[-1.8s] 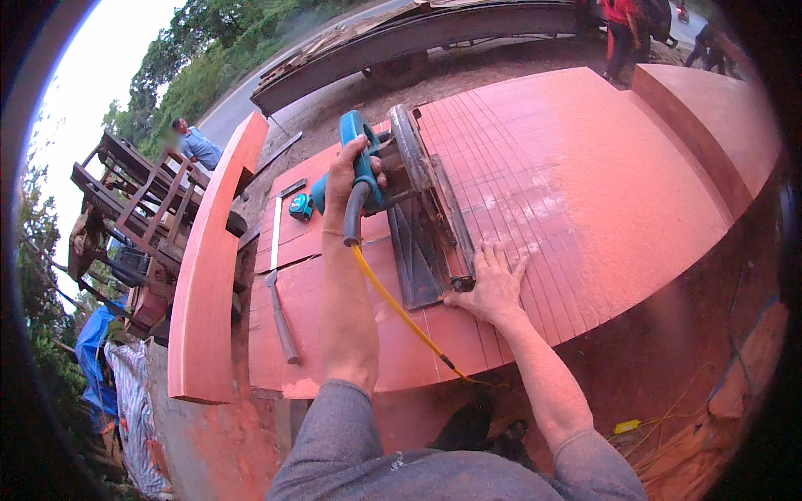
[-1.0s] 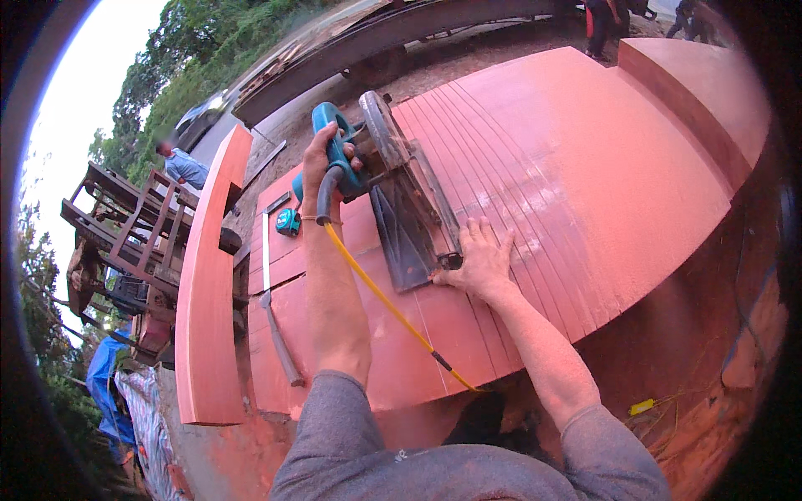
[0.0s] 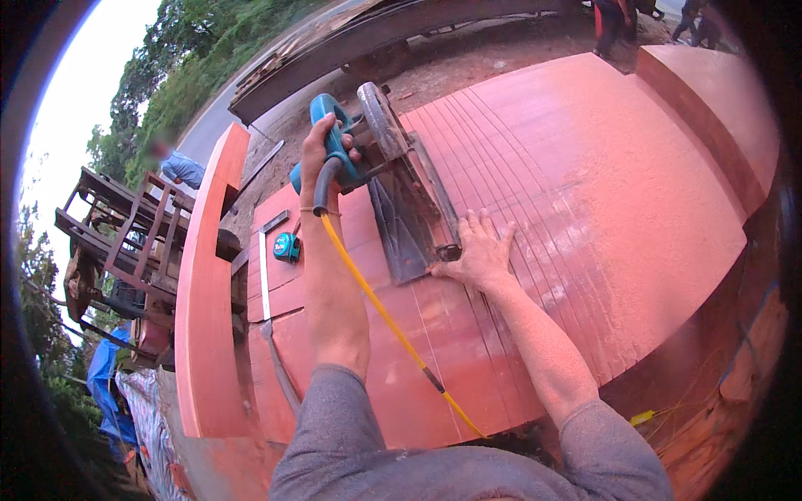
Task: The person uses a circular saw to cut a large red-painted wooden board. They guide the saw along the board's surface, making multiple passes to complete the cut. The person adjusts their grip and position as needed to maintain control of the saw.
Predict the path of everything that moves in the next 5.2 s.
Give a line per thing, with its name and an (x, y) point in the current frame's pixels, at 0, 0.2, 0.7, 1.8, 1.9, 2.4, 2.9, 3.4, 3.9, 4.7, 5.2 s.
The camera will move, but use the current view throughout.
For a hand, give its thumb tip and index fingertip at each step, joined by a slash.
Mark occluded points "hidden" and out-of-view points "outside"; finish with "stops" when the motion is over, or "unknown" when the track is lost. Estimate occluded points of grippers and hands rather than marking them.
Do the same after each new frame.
teal circular saw with yellow cord: (367, 165) (367, 161) (361, 142) (358, 112) (358, 110) (358, 108) (361, 107) (357, 101) (343, 105) outside outside
left hand: (327, 113)/(336, 121) (327, 109)/(336, 117) (323, 92)/(332, 100) (324, 71)/(329, 79) (325, 71)/(330, 78) (333, 66)/(337, 74) (341, 65)/(340, 70) (338, 66)/(335, 66) (327, 104)/(305, 85) unknown
right hand: (435, 274)/(467, 217) (433, 267)/(463, 213) (424, 242)/(453, 191) (406, 198)/(434, 156) (406, 194)/(433, 153) (408, 187)/(433, 146) (410, 185)/(434, 146) (410, 185)/(443, 144) (418, 188)/(433, 167) (431, 474)/(447, 441) outside

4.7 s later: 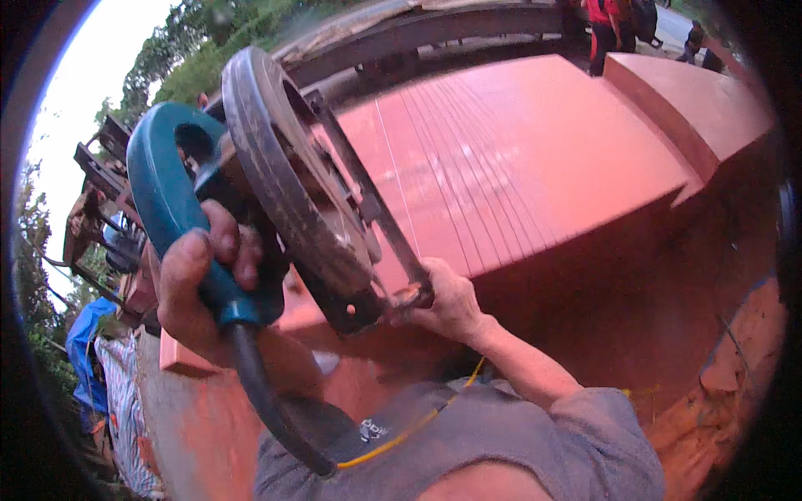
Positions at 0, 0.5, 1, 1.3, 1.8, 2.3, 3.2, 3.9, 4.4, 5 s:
teal circular saw with yellow cord: (276, 213) (371, 369) (402, 343) (412, 335) (431, 324) (435, 333) (430, 336) (425, 341) (430, 332) (425, 319)
left hand: (191, 236)/(214, 209) (301, 417)/(309, 377) (354, 335)/(360, 328) (354, 306)/(357, 305) (377, 274)/(379, 269) (383, 287)/(389, 276) (361, 289)/(383, 271) (354, 309)/(382, 293) (354, 296)/(382, 280) (353, 284)/(371, 270)
right hand: (400, 311)/(416, 265) (454, 446)/(482, 413) (465, 442)/(499, 410) (466, 431)/(490, 403) (474, 424)/(495, 405) (474, 427)/(497, 405) (494, 422)/(504, 394) (464, 437)/(505, 389) (461, 438)/(505, 387) (461, 425)/(500, 374)

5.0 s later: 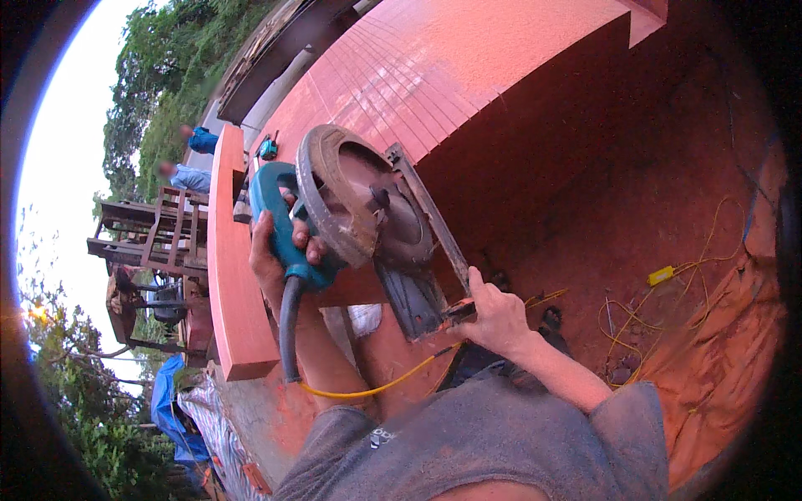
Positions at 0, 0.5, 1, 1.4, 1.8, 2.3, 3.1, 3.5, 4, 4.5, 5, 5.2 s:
teal circular saw with yellow cord: (351, 225) (343, 213) (341, 197) (337, 187) (336, 182) (332, 182) (326, 169) (322, 154) (314, 139) (310, 130) (313, 116) (308, 115)
left hand: (261, 213)/(282, 199) (263, 193)/(287, 184) (268, 176)/(291, 169) (267, 164)/(290, 160) (267, 156)/(288, 155) (265, 158)/(287, 154) (262, 144)/(283, 142) (263, 126)/(280, 128) (261, 110)/(276, 113) (264, 101)/(278, 104) (269, 91)/(282, 93) (265, 89)/(277, 93)
right hand: (452, 330)/(474, 266) (447, 316)/(469, 251) (446, 298)/(465, 233) (442, 285)/(458, 222) (441, 279)/(457, 215) (434, 275)/(458, 216) (434, 262)/(451, 200) (417, 236)/(431, 176) (406, 214)/(419, 156) (396, 198)/(411, 146) (386, 185)/(404, 131) (381, 181)/(400, 128)

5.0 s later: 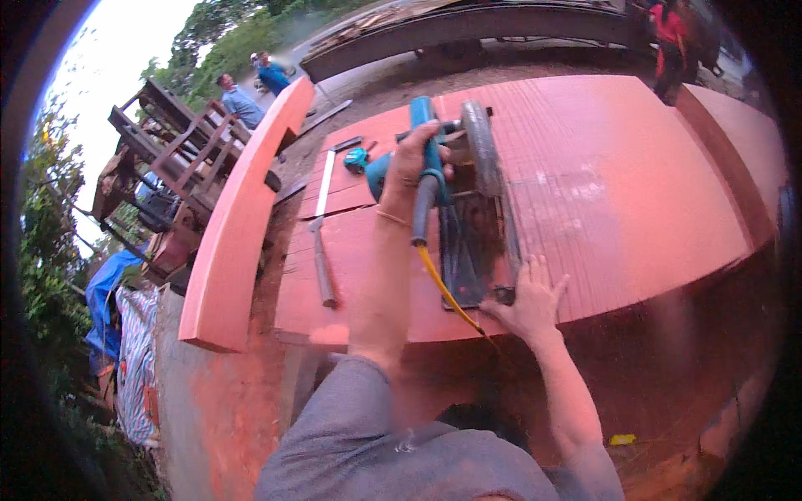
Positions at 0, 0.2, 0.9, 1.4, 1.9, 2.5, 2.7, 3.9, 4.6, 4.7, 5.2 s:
teal circular saw with yellow cord: (457, 185) (451, 179) (444, 154) (442, 141) (440, 124) (437, 103) (436, 98) (436, 73) (437, 80) (437, 82) (436, 75)
left hand: (429, 122)/(438, 130) (423, 113)/(430, 124) (417, 94)/(425, 106) (418, 80)/(424, 92) (415, 71)/(422, 82) (416, 58)/(421, 68) (415, 55)/(420, 65) (413, 36)/(416, 43) stops
right hand: (484, 305)/(529, 258) (480, 297)/(527, 251) (473, 269)/(516, 230) (473, 246)/(512, 209) (473, 224)/(508, 189) (469, 197)/(502, 166) (467, 190)/(500, 159) (458, 140)/(486, 119) stops

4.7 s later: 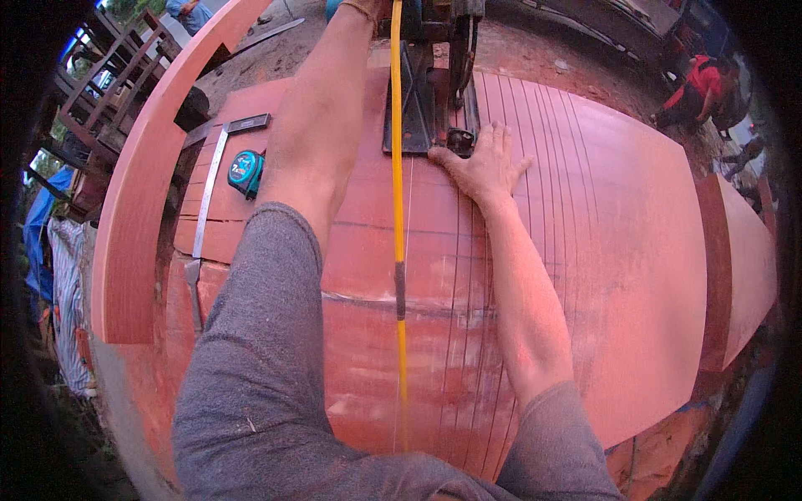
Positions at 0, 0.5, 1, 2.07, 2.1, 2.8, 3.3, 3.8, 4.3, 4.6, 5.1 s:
teal circular saw with yellow cord: (426, 44) (429, 32) (427, 30) (423, 30) (422, 29) (406, 23) (406, 23) (409, 25) (411, 23) (408, 16) (380, 39)
left hand: outside outside outside outside outside outside outside outside outside outside (366, 18)/outside
right hand: (434, 153)/(490, 124) (433, 152)/(488, 125) (427, 155)/(484, 124) (422, 151)/(481, 122) (422, 151)/(480, 122) (407, 146)/(468, 116) (406, 147)/(467, 116) (407, 148)/(469, 118) (411, 151)/(472, 121) (412, 150)/(474, 119) (424, 175)/(450, 162)

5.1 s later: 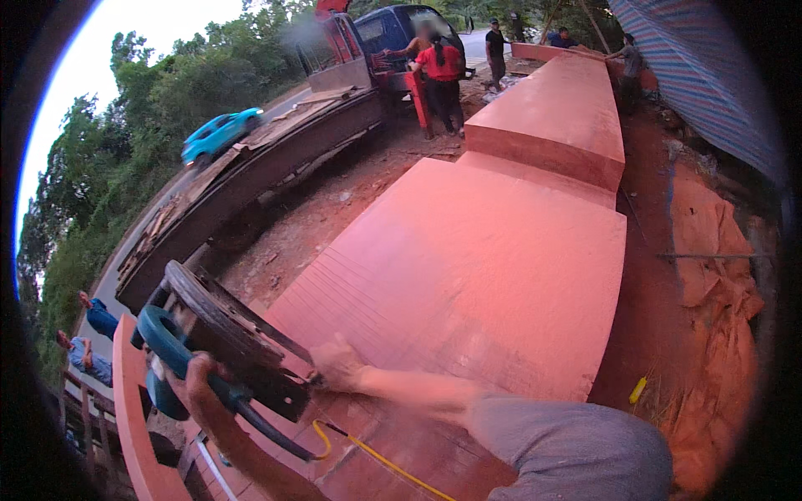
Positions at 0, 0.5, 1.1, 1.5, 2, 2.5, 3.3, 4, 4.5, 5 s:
teal circular saw with yellow cord: (215, 344) outside hidden outside outside outside outside outside outside outside
right hand: (313, 380)/(317, 360) outside/(420, 492) outside outside outside outside outside outside outside outside

